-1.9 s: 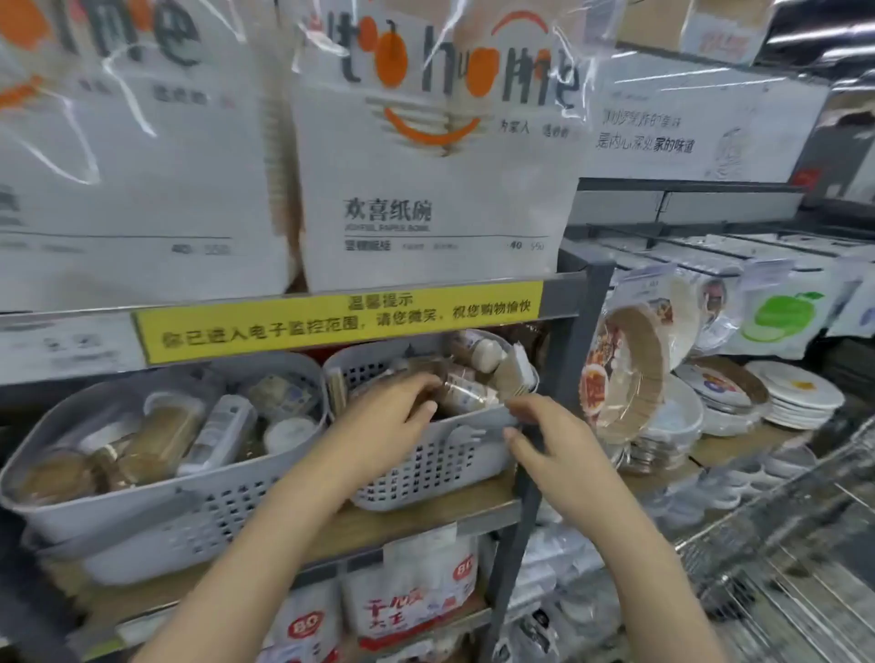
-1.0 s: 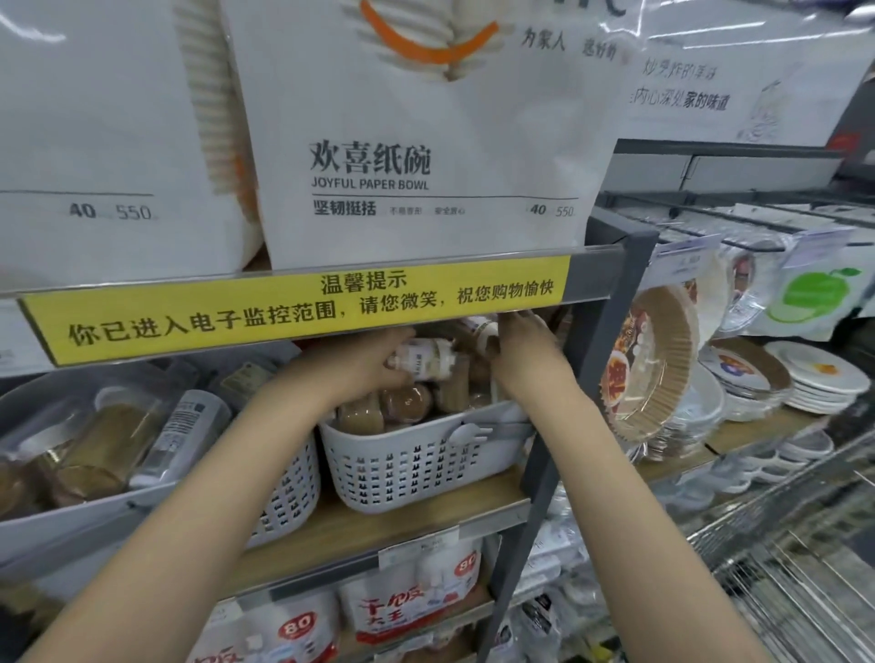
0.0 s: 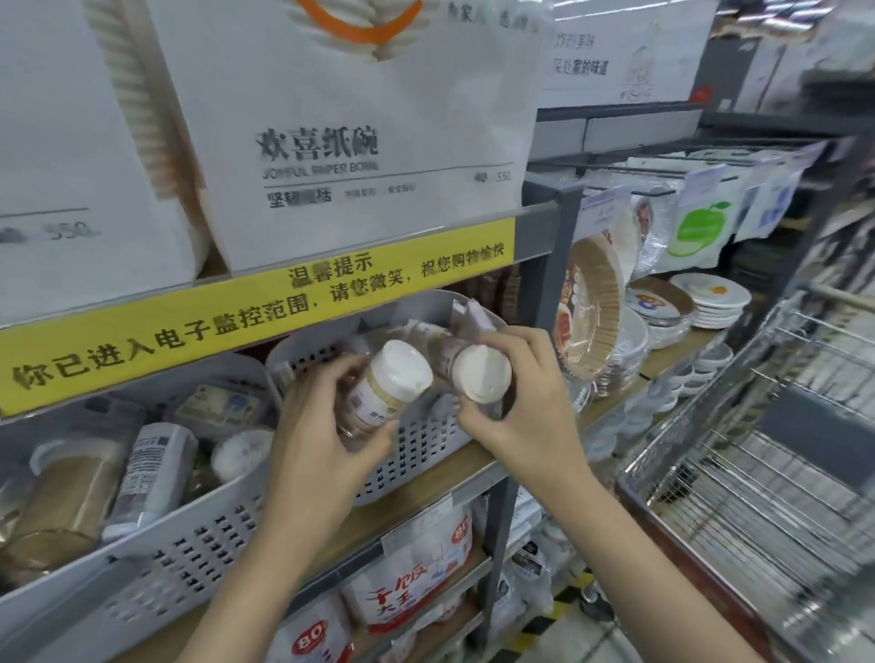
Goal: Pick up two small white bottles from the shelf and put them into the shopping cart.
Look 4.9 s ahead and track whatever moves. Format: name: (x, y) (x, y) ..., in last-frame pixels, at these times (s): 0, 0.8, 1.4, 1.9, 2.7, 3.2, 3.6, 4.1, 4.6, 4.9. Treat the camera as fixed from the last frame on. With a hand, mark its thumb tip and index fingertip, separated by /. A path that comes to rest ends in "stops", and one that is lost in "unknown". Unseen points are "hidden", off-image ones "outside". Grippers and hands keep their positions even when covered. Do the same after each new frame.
white-capped toothpick bottle: (383, 388) (848, 466) (801, 428) (792, 479) (821, 529) (826, 532) stops
white-capped toothpick bottle: (468, 368) outside outside (844, 513) (854, 551) stops
left hand: (407, 424)/(376, 354) outside (824, 440)/(818, 420) (803, 489)/(798, 471) (831, 533)/(827, 520) (832, 538)/(826, 521) (821, 531)/(820, 521) (768, 476)/(765, 469) (781, 421)/(774, 411) (725, 454)/(732, 443)
right hand: (466, 401)/(481, 348) outside (871, 480)/outside (831, 505)/(855, 509) (840, 541)/(859, 549) (842, 548)/(854, 557) (847, 555)/(860, 560) (823, 513)/(829, 512) (857, 469)/(852, 460) (836, 489)/(816, 476)

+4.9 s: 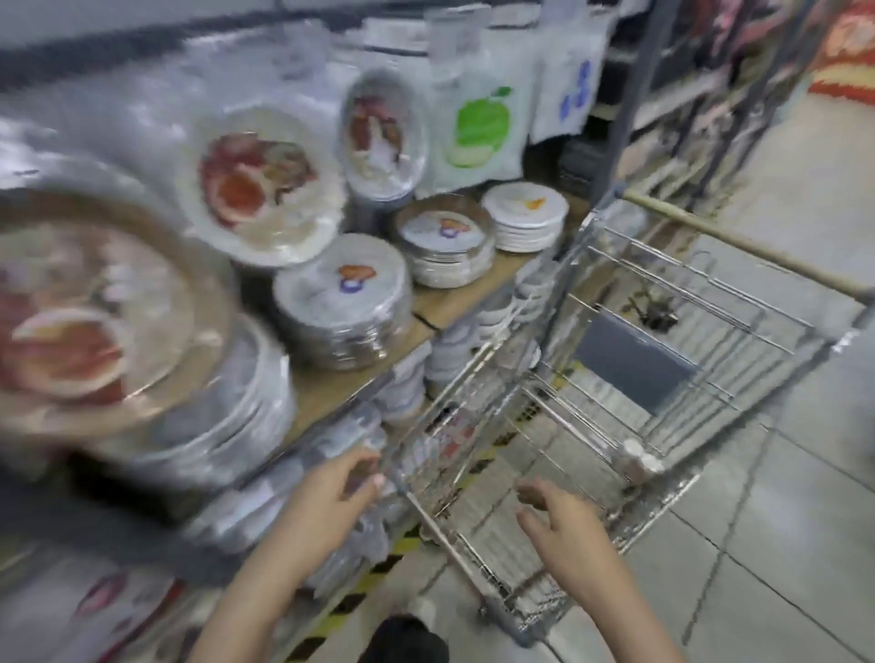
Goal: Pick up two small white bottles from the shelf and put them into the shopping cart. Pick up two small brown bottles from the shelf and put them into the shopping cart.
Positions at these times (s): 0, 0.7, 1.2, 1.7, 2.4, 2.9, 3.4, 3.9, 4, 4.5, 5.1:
brown toothpick bottle: hidden outside outside outside outside outside outside (228, 539) (317, 509) (446, 404) (518, 385)
brown toothpick bottle: hidden outside outside outside outside outside outside (350, 640) (421, 607) (530, 484) (558, 409)
left hand: (383, 478)/(391, 463) outside unknown
right hand: (515, 499)/(509, 476) outside outside outside outside outside outside (326, 650)/(358, 619) (383, 622)/(425, 588) (507, 492)/(538, 469) (544, 413)/(562, 401)

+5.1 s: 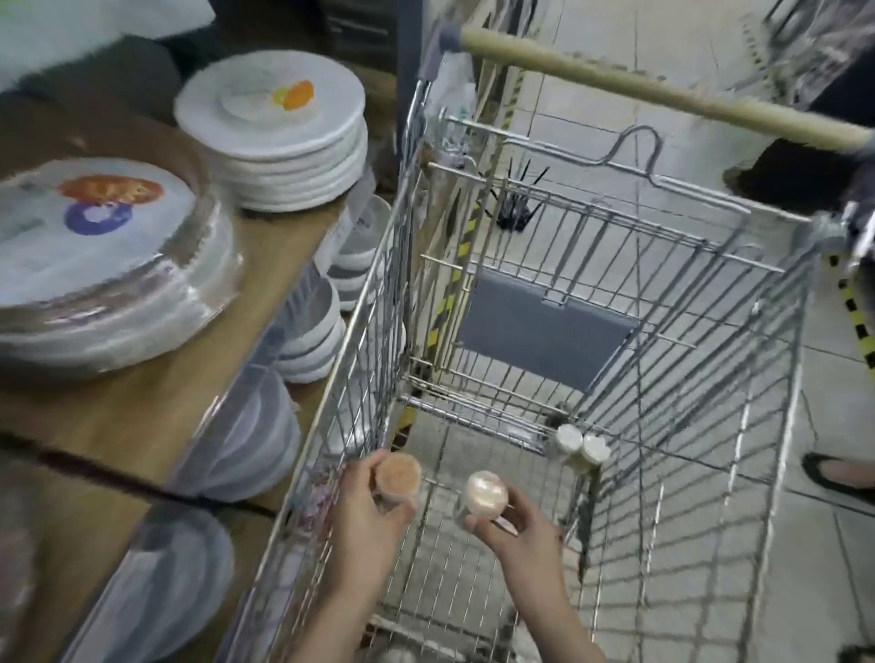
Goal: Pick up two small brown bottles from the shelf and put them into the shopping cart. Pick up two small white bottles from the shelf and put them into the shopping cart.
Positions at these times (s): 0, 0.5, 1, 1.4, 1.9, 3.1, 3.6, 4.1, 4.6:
brown toothpick bottle: (396, 480) (414, 401) (412, 387) (412, 385) (407, 380) (411, 391) stops
brown toothpick bottle: (481, 499) (454, 408) (439, 396) (437, 391) (431, 389) (435, 401) stops
left hand: (419, 504)/(400, 456) (423, 413)/(417, 389) (416, 398)/(404, 374) (412, 409)/(405, 388) (409, 406)/(401, 386) outside unknown
right hand: (461, 520)/(482, 476) (448, 422)/(452, 396) (426, 404)/(439, 384) (427, 399)/(441, 384) (424, 396)/(441, 383) outside unknown

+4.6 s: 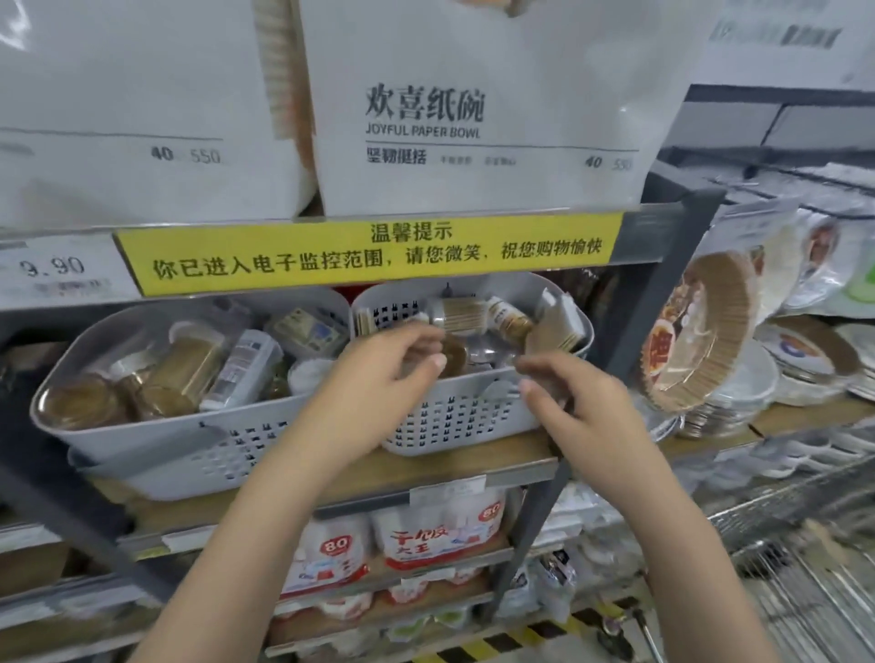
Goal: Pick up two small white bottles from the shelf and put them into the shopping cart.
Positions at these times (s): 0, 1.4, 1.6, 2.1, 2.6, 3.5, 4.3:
white-capped toothpick bottle: (450, 355) hidden (453, 349) (458, 352) (722, 515) outside outside
white-capped toothpick bottle: (510, 321) hidden hidden (574, 375) (841, 592) outside outside
left hand: (441, 350)/(452, 324) (467, 347)/(444, 338) (457, 353)/(448, 328) (469, 392)/(440, 329) (742, 573)/(732, 506) outside outside
right hand: (519, 372)/(506, 351) (488, 304)/(495, 291) (497, 304)/(501, 279) (538, 398)/(566, 342) (800, 599)/outside outside outside

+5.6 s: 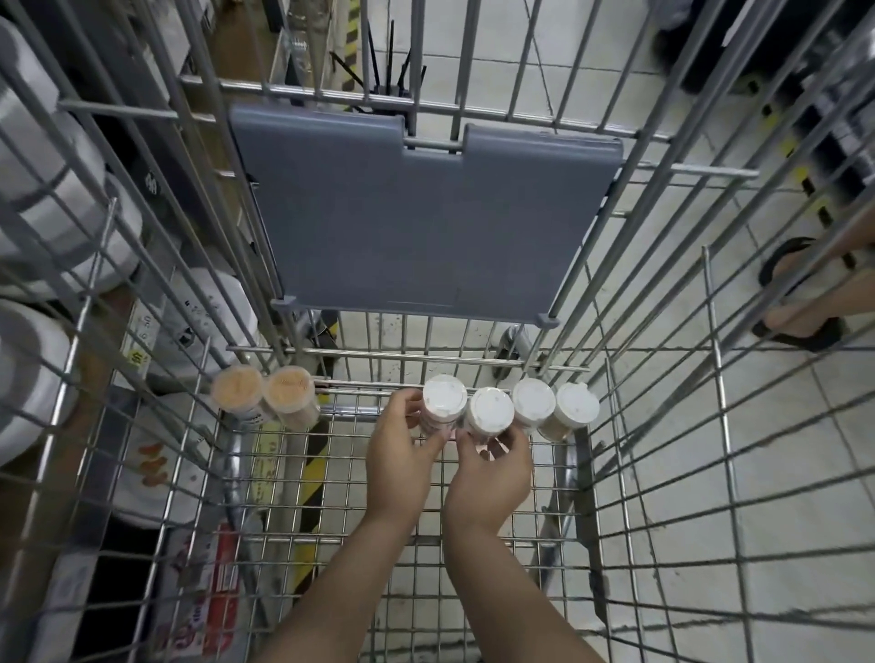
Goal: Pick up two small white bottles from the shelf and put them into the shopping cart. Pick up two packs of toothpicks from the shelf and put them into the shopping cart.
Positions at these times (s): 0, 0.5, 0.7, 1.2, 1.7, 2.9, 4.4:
left hand: (451, 430)/(428, 394) (417, 453)/(412, 427) (377, 581)/(376, 552) unknown
right hand: (463, 429)/(500, 418) (491, 457)/(504, 445) (503, 562)/(510, 529) unknown

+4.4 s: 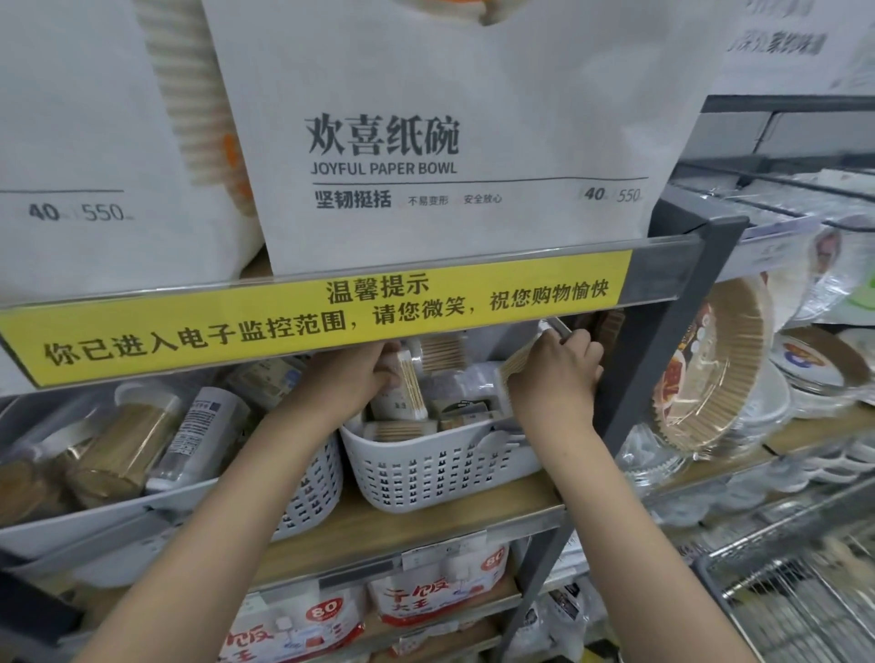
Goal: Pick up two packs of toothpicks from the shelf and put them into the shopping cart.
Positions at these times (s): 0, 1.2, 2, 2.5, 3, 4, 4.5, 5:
flat clear pack of toothpicks: (398, 387) (584, 486) outside (861, 655) outside hidden hidden hidden
flat clear pack of toothpicks: (526, 364) (770, 600) outside outside outside outside outside outside
left hand: (399, 372)/(399, 338) (565, 494)/(554, 462) (863, 650)/(862, 638) (836, 649)/(828, 640) outside outside outside outside
right hand: (543, 366)/(543, 349) (794, 644)/(829, 635) outside outside outside outside outside outside

